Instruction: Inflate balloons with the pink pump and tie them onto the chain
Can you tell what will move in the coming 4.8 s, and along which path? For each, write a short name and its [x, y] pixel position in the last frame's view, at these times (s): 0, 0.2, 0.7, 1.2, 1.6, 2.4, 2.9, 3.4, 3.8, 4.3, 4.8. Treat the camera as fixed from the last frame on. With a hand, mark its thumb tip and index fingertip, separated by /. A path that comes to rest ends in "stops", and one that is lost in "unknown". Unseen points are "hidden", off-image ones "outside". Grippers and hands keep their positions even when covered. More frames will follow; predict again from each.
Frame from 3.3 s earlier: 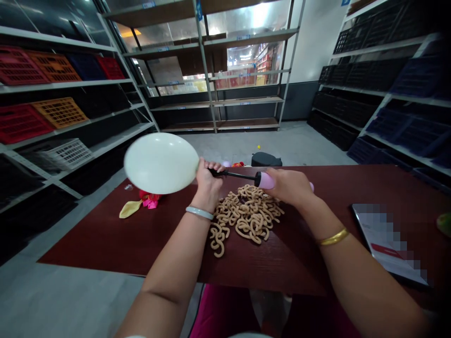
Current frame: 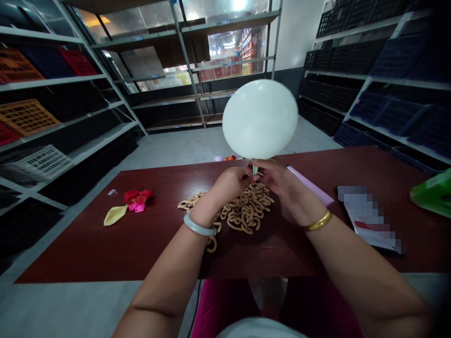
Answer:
pale green-white balloon: [260, 119] [262, 117] [222, 138] [229, 136] [246, 128] [261, 141] [236, 143] [200, 108] [238, 103] [273, 97] [250, 110]
left hand: [259, 178]/[252, 184] [246, 159]/[243, 172] [223, 151]/[222, 158] [236, 152]/[236, 161] [237, 152]/[238, 160] [263, 175]/[258, 174] [234, 150]/[235, 161] [237, 154]/[232, 162] [233, 154]/[227, 160] [251, 165]/[247, 169] [246, 159]/[240, 166]
right hand: [253, 161]/[252, 159] [248, 161]/[245, 167] [239, 179]/[239, 181] [267, 144]/[265, 143] [257, 153]/[253, 152] [259, 151]/[248, 157] [238, 178]/[242, 175] [223, 136]/[216, 136] [235, 158]/[240, 176] [241, 165]/[229, 163] [250, 158]/[247, 159]

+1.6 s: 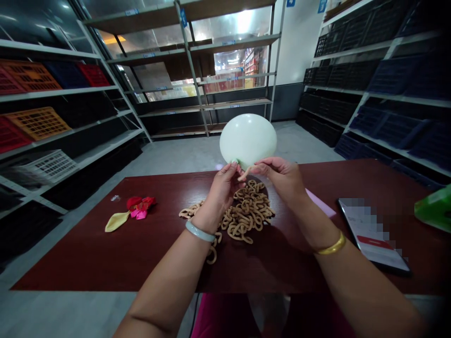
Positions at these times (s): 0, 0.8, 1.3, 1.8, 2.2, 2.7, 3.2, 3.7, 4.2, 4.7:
pale green-white balloon: [248, 141] [263, 153] [239, 154] [206, 123] [241, 118] [274, 114] [252, 125] [260, 147] [246, 149] [241, 151]
tan link chain: [242, 210] [241, 214] [238, 219] [241, 210] [239, 211] [243, 219] [244, 211] [239, 220] [243, 217] [244, 219]
left hand: [240, 163]/[240, 171] [265, 186]/[260, 185] [237, 161]/[238, 172] [239, 165]/[234, 172] [235, 165]/[230, 170] [253, 176]/[249, 179] [248, 170]/[242, 177] [246, 173]/[248, 179] [245, 180]/[247, 185] [251, 177]/[255, 182]
right hand: [258, 164]/[255, 164] [260, 163]/[250, 168] [240, 188]/[244, 185] [227, 149]/[220, 148] [238, 169]/[242, 186] [243, 175]/[231, 173] [252, 169]/[249, 170] [245, 182]/[240, 180] [250, 176]/[250, 174] [255, 172]/[255, 175]

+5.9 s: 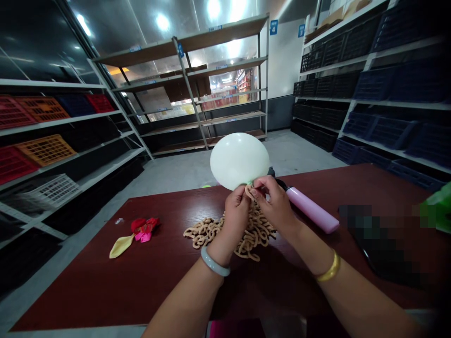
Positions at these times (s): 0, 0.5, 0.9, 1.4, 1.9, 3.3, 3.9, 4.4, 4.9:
pale green-white balloon: [240, 161] [239, 152] [234, 147] [252, 140] [241, 154] hidden hidden hidden [241, 178]
red Hello Kitty balloon: [151, 224] [151, 224] [151, 224] [151, 224] [151, 224] [151, 224] [198, 201] [235, 183] [263, 184]
left hand: [252, 190]/[256, 195] [251, 194]/[251, 200] [249, 191]/[251, 198] [254, 192]/[255, 200] [261, 196]/[265, 202] [185, 180]/[189, 176] [182, 178]/[181, 173] [229, 181]/[228, 181] [245, 185]/[258, 201]
right hand: [252, 190]/[254, 189] [250, 196]/[256, 193] [250, 193]/[255, 189] [258, 187]/[260, 193] [259, 183]/[259, 183] unknown

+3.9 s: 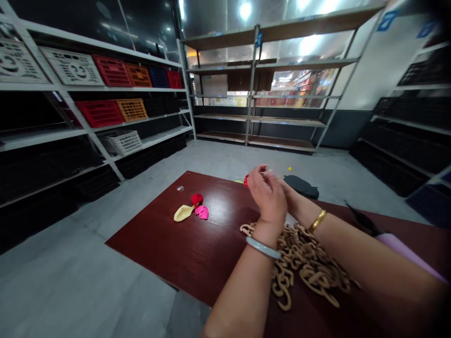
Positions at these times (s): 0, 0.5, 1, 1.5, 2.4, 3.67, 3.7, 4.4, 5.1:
pink hand pump: [398, 246] [398, 246] [398, 246] [398, 246] [344, 233] [344, 234] [344, 234] [353, 235] [351, 237]
red Hello Kitty balloon: [264, 199] [315, 196] [356, 211] [310, 212] [283, 192] [280, 190] [282, 190] [288, 194] [275, 192]
left hand: [269, 171]/[265, 166] [314, 192]/[308, 191] [337, 205]/[348, 231] [314, 203]/[322, 203] [288, 185]/[295, 188] [313, 188]/[305, 182] [314, 188]/[305, 182] [310, 186]/[316, 188] [306, 185]/[297, 177]

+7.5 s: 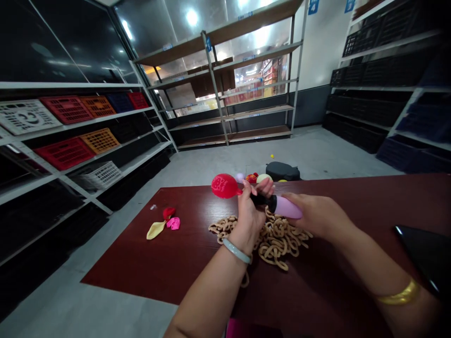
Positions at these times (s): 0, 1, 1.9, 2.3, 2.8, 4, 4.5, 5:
pink hand pump: [285, 207] [279, 209] [292, 205] [297, 205] [311, 198] [309, 203] [295, 203] [304, 206]
red Hello Kitty balloon: [225, 186] [213, 185] [196, 187] [215, 190] [196, 187] [208, 190] [194, 183] [201, 185]
left hand: [241, 178]/[251, 192] [231, 176]/[242, 193] [220, 174]/[230, 191] [243, 178]/[253, 195] [214, 175]/[226, 190] [233, 177]/[245, 193] [224, 174]/[232, 189] [232, 177]/[241, 192]
right hand: [288, 214]/[282, 198] [279, 217]/[279, 205] [289, 211]/[291, 201] [284, 206]/[287, 198] [299, 198]/[302, 187] [293, 202]/[297, 190] [288, 206]/[289, 193] [289, 206]/[293, 192]

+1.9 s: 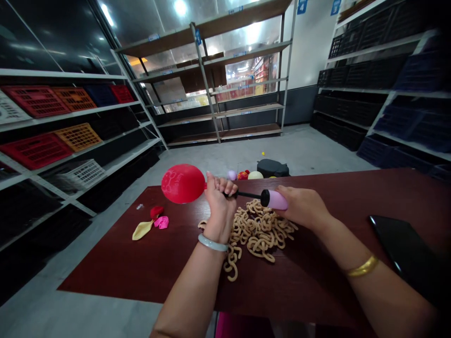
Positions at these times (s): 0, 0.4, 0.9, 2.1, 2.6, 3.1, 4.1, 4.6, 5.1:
pink hand pump: [278, 200] [283, 199] [296, 192] [294, 197] [281, 197] [290, 200] [294, 198] [282, 199] [294, 198]
red Hello Kitty balloon: [183, 184] [203, 187] [183, 185] [196, 187] [181, 181] [188, 182] [185, 187] [194, 175] [176, 189]
left hand: [208, 171]/[218, 187] [231, 175]/[241, 191] [203, 172]/[215, 187] [222, 174]/[233, 189] [212, 170]/[221, 186] [220, 174]/[230, 189] [218, 174]/[228, 188] [226, 173]/[236, 190] [214, 173]/[224, 188]
right hand: [276, 206]/[278, 196] [271, 201]/[274, 194] [286, 193]/[289, 182] [279, 197]/[283, 186] [275, 201]/[277, 188] [276, 201]/[280, 188] [280, 201]/[284, 189] [274, 203]/[277, 191] [281, 201]/[284, 186]

